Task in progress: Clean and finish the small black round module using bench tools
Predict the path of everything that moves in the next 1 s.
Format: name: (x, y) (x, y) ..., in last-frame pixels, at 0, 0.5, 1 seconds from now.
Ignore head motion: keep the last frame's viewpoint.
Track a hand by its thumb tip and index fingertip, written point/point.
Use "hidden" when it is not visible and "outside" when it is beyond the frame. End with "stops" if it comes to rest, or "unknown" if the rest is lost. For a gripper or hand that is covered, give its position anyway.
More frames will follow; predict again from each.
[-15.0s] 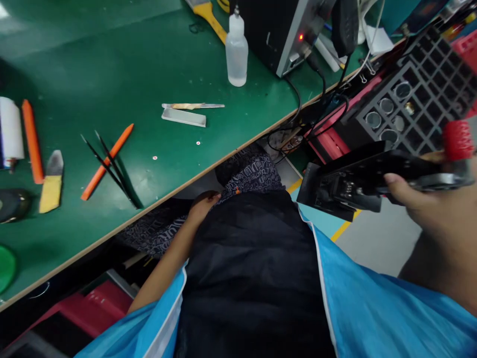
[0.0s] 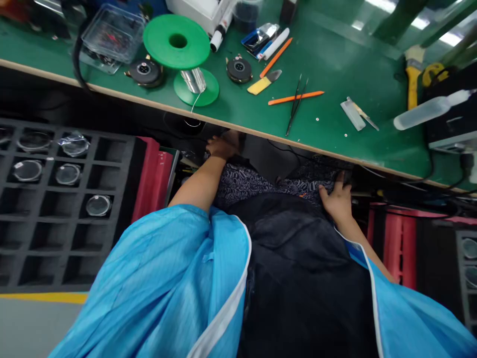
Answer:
right hand: (320, 186)/(342, 175) (320, 189)/(337, 179) (319, 190)/(334, 181)

